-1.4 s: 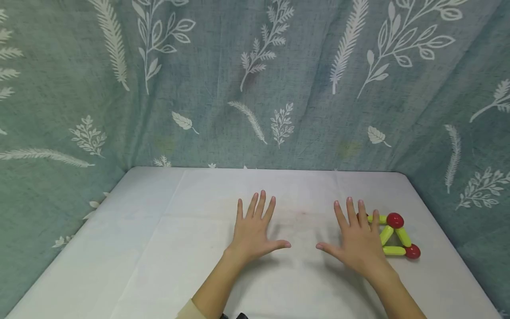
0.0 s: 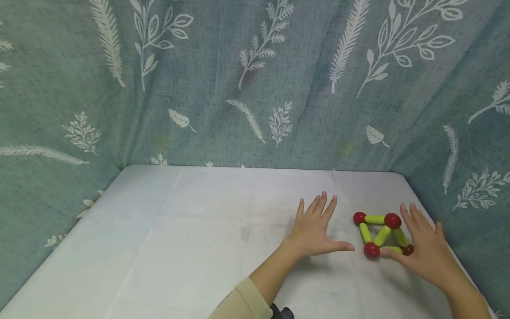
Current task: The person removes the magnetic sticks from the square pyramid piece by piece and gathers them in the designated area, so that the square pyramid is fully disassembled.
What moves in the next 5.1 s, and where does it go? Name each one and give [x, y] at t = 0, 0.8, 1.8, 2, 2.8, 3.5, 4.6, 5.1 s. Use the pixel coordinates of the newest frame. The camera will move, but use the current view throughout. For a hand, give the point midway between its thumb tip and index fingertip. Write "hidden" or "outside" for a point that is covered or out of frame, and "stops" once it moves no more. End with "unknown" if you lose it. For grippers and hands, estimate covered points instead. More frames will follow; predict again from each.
magnetic stick-and-ball pyramid frame: [382, 235] [382, 235] [372, 230] [362, 229] [333, 227] [310, 230] [296, 251] [295, 253]
red magnetic ball: [392, 221] [392, 221] [375, 217] [367, 216] [335, 214] [311, 217] [295, 238] [292, 242]
yellow-green magnetic stick: [375, 219] [375, 219] [360, 215] [352, 214] [322, 213] [299, 215] [284, 233] [281, 237]
yellow-green magnetic stick: [382, 236] [382, 236] [364, 231] [357, 230] [326, 228] [302, 232] [284, 253] [282, 258]
left hand: [334, 219] [361, 243] [344, 244] [337, 243] [306, 241] [283, 246] [263, 266] [262, 253]
right hand: [380, 227] [397, 241] [378, 247] [370, 244] [338, 239] [316, 243] [299, 261] [292, 262]

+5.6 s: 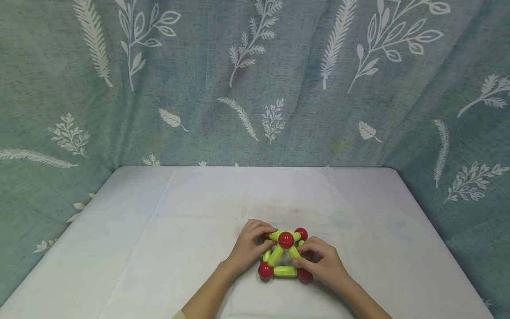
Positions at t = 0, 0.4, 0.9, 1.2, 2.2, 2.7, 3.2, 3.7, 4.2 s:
magnetic stick-and-ball pyramid frame: [284, 253] [286, 253] [289, 251] [289, 251] [289, 246] [290, 239] [291, 239] [286, 238] [280, 243]
red magnetic ball: [286, 239] [287, 238] [290, 236] [290, 236] [291, 232] [293, 225] [293, 224] [286, 224] [280, 230]
yellow-green magnetic stick: [274, 236] [276, 233] [279, 232] [280, 232] [276, 217] [281, 210] [281, 209] [280, 208] [285, 213]
yellow-green magnetic stick: [276, 255] [277, 254] [279, 252] [279, 252] [279, 247] [280, 237] [281, 236] [274, 232] [267, 234]
left hand: [268, 237] [269, 235] [272, 233] [272, 232] [268, 220] [263, 223] [271, 239] [264, 234] [270, 230]
right hand: [285, 256] [280, 240] [277, 236] [277, 236] [278, 234] [279, 225] [282, 225] [287, 228] [278, 239]

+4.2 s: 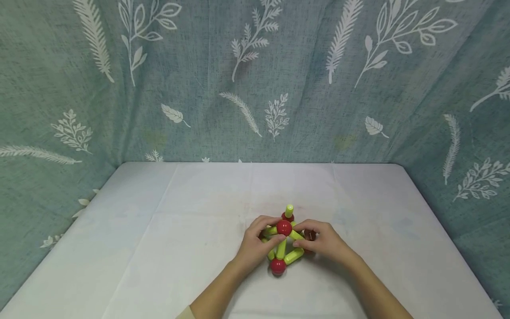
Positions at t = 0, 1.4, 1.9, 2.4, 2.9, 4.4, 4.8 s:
magnetic stick-and-ball pyramid frame: [284, 241] [282, 243] [273, 236] [276, 240] stops
red magnetic ball: [284, 228] [280, 230] [271, 222] [278, 226] [278, 228] stops
yellow-green magnetic stick: [289, 211] [276, 211] [256, 210] [257, 212] [257, 213] [267, 211] [266, 211]
yellow-green magnetic stick: [271, 231] [266, 236] [268, 242] [270, 248] [270, 249] [257, 234] [258, 236]
yellow-green magnetic stick: [296, 236] [302, 226] [282, 209] [283, 209] [281, 209] [297, 220] [296, 220]
left hand: [274, 228] [272, 229] [265, 224] [271, 227] stops
right hand: [282, 237] [291, 227] [284, 236] [278, 242] [279, 242] [290, 231] [275, 253]

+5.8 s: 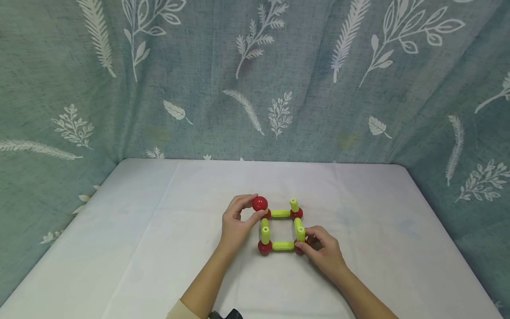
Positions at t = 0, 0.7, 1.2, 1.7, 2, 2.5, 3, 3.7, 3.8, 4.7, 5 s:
red magnetic ball: [260, 204] [242, 192] [238, 179] [242, 173] stops
yellow-green magnetic stick: [267, 206] [269, 205] [269, 205] [269, 205] [269, 205] [269, 205] [269, 205] [270, 203] [270, 202] [261, 196] [258, 197]
left hand: [252, 203] [234, 192] [230, 178] [233, 172] [232, 173] [228, 174] [236, 186] [264, 203] [264, 203] [252, 194] [250, 195]

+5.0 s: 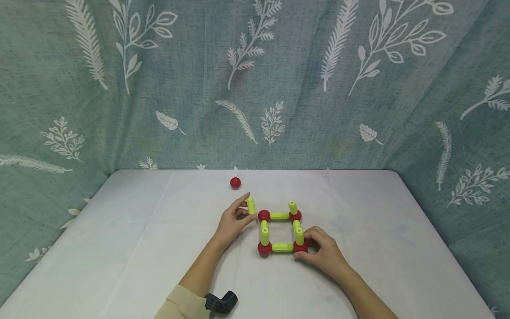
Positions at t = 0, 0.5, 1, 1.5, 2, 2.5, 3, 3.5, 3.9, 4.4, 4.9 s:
yellow-green magnetic stick: [251, 206] [237, 212] [234, 204] stops
yellow-green magnetic stick: [265, 237] [265, 237] [265, 237] [265, 237] [265, 237] [265, 237] [265, 237] [264, 235] [263, 235] [262, 233] [257, 224]
left hand: [244, 204] [231, 210] [226, 203] [225, 198] [218, 202] [229, 215] [254, 236] [257, 234] [255, 235] [254, 232] [249, 222]

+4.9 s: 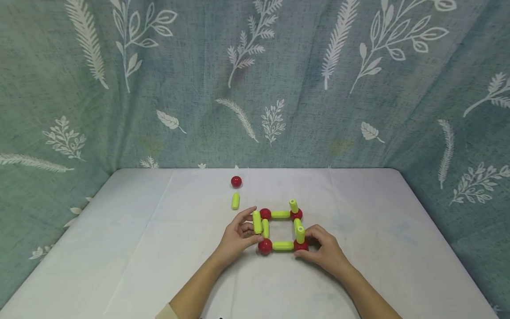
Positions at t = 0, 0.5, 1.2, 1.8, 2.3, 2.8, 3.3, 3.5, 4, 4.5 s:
yellow-green magnetic stick: [257, 222] [240, 219] [220, 204] [220, 199] stops
left hand: [249, 221] [234, 218] [214, 203] [212, 198] [211, 198] [216, 204] [246, 202] [258, 202] [285, 201] [290, 204]

